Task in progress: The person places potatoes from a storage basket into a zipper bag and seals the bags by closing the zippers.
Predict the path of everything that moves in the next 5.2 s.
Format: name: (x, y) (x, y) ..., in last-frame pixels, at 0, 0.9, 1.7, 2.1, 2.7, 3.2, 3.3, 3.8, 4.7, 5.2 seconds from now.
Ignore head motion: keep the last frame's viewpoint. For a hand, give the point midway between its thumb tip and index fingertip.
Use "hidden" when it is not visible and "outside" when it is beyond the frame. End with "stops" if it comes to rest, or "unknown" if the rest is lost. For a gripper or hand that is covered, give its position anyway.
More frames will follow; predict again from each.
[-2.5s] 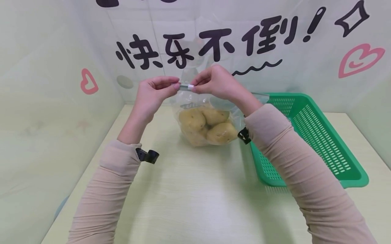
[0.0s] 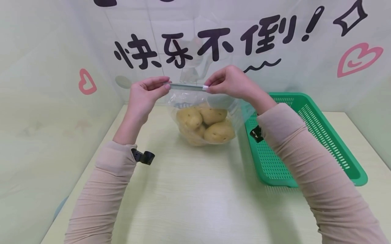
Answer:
right hand: (201, 90) (208, 89) (214, 89) (218, 89) (223, 88) (228, 87) (229, 87) (233, 87) (234, 89) (233, 86)

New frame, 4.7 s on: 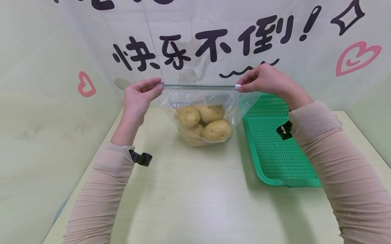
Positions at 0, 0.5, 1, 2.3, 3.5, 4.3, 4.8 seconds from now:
clear zipper bag of potatoes: (204, 115) (204, 114) (204, 113) (204, 113) (204, 113) (204, 120) (203, 132)
right hand: (232, 89) (230, 86) (231, 85) (243, 85) (247, 84) (239, 96) (227, 108)

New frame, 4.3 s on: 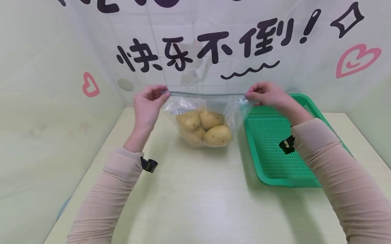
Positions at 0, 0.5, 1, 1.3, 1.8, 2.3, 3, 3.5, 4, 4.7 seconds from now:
clear zipper bag of potatoes: (205, 121) (204, 132) (202, 138) (202, 140) (201, 142) (200, 145) (199, 145) (198, 145) (196, 143) (188, 136)
left hand: (164, 91) (173, 103) (178, 116) (179, 121) (182, 124) (183, 132) (184, 133) (183, 132) (180, 130) (171, 126)
right hand: (240, 97) (227, 109) (220, 119) (214, 121) (210, 127) (208, 132) (206, 131) (204, 132) (199, 131) (190, 125)

